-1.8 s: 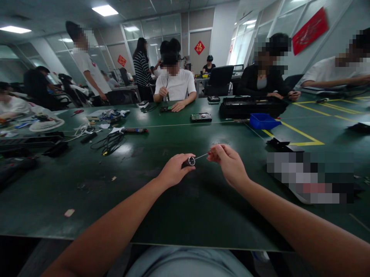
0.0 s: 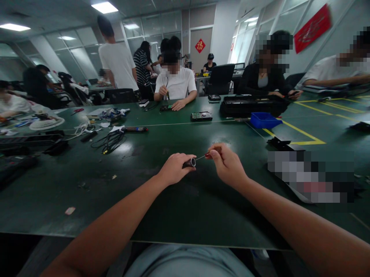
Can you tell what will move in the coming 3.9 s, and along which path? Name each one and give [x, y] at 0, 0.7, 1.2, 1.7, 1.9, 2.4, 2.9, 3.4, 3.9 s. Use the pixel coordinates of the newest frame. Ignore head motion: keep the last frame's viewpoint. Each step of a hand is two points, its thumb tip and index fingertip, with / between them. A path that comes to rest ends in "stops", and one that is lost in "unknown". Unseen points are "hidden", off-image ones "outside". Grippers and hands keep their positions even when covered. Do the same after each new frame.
black cylindrical device with silver rim: [190, 162] [189, 162] [188, 161] [189, 160] [189, 161] [189, 162] [186, 159] [178, 152] [187, 161]
left hand: [195, 169]/[197, 157] [194, 168]/[196, 157] [193, 166]/[195, 156] [193, 165]/[195, 155] [193, 166]/[197, 157] [193, 168]/[195, 158] [191, 164]/[192, 155] [188, 150]/[186, 152] [192, 165]/[192, 163]
right hand: [211, 151]/[208, 152] [211, 149]/[211, 152] [213, 150]/[207, 149] [215, 143]/[211, 148] [216, 144]/[214, 150] [215, 145]/[211, 149] [211, 150]/[209, 152] stops

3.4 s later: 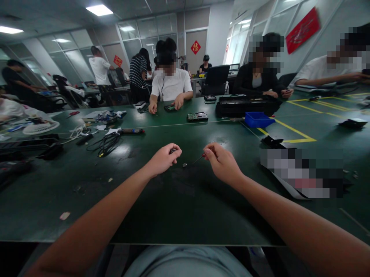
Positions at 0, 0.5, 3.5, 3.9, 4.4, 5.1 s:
black cylindrical device with silver rim: [173, 153] [182, 161] [28, 176] [89, 155] [163, 157] [183, 163]
left hand: [182, 151]/[181, 153] [187, 166]/[187, 163] [32, 173]/[33, 167] [91, 151]/[93, 144] [167, 166]/[171, 149] [185, 168]/[189, 161]

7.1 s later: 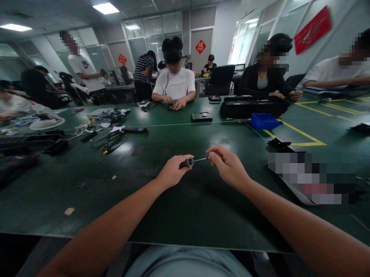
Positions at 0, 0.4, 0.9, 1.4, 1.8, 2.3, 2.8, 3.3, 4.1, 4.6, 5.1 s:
black cylindrical device with silver rim: [187, 162] [187, 162] [188, 164] [189, 164] [188, 163] [188, 163] [187, 163] [187, 162] [187, 162] [188, 164] [179, 153]
left hand: [190, 168]/[194, 157] [190, 168]/[194, 158] [190, 168]/[195, 158] [192, 169]/[197, 159] [192, 168]/[195, 157] [192, 168]/[195, 157] [191, 168]/[194, 158] [190, 167]/[193, 157] [190, 166]/[194, 157] [191, 169]/[194, 160] [184, 155]/[183, 148]
right hand: [211, 153]/[206, 154] [210, 154]/[205, 153] [210, 152]/[209, 152] [215, 145]/[212, 151] [216, 144]/[212, 150] [209, 150]/[212, 156] [213, 150]/[207, 153] [211, 153]/[209, 150] [217, 144]/[214, 148] [211, 149]/[209, 153] [210, 150]/[209, 154]

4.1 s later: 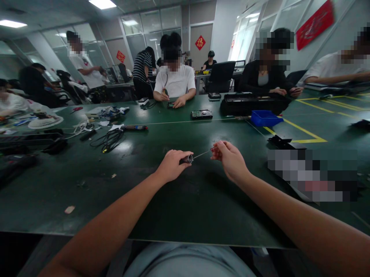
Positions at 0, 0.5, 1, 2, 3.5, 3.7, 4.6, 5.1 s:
black cylindrical device with silver rim: [187, 159] [188, 162] [179, 151] [189, 166] hidden [36, 162] [23, 175] [29, 174]
left hand: [190, 164]/[194, 155] [190, 167]/[194, 157] [184, 153]/[182, 146] [195, 168]/[196, 168] unknown
right hand: [217, 141]/[214, 146] [211, 147]/[209, 151] [210, 148]/[209, 151] stops

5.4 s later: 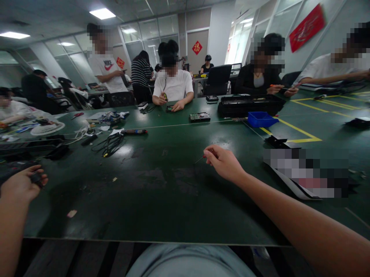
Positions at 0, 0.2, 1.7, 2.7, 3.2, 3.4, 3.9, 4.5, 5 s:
black cylindrical device with silver rim: [36, 178] [42, 175] [182, 163] stops
left hand: [40, 175]/[38, 169] [47, 172]/[46, 166] [184, 169]/[189, 161] [185, 166]/[188, 156] [185, 167]/[189, 156] stops
right hand: [205, 152]/[203, 155] [205, 152]/[204, 155] [202, 156]/[202, 157] [204, 154]/[203, 152] [203, 159]/[201, 157] [204, 157]/[199, 155] [205, 155]/[200, 157] [207, 149]/[203, 152] [211, 144]/[208, 150]

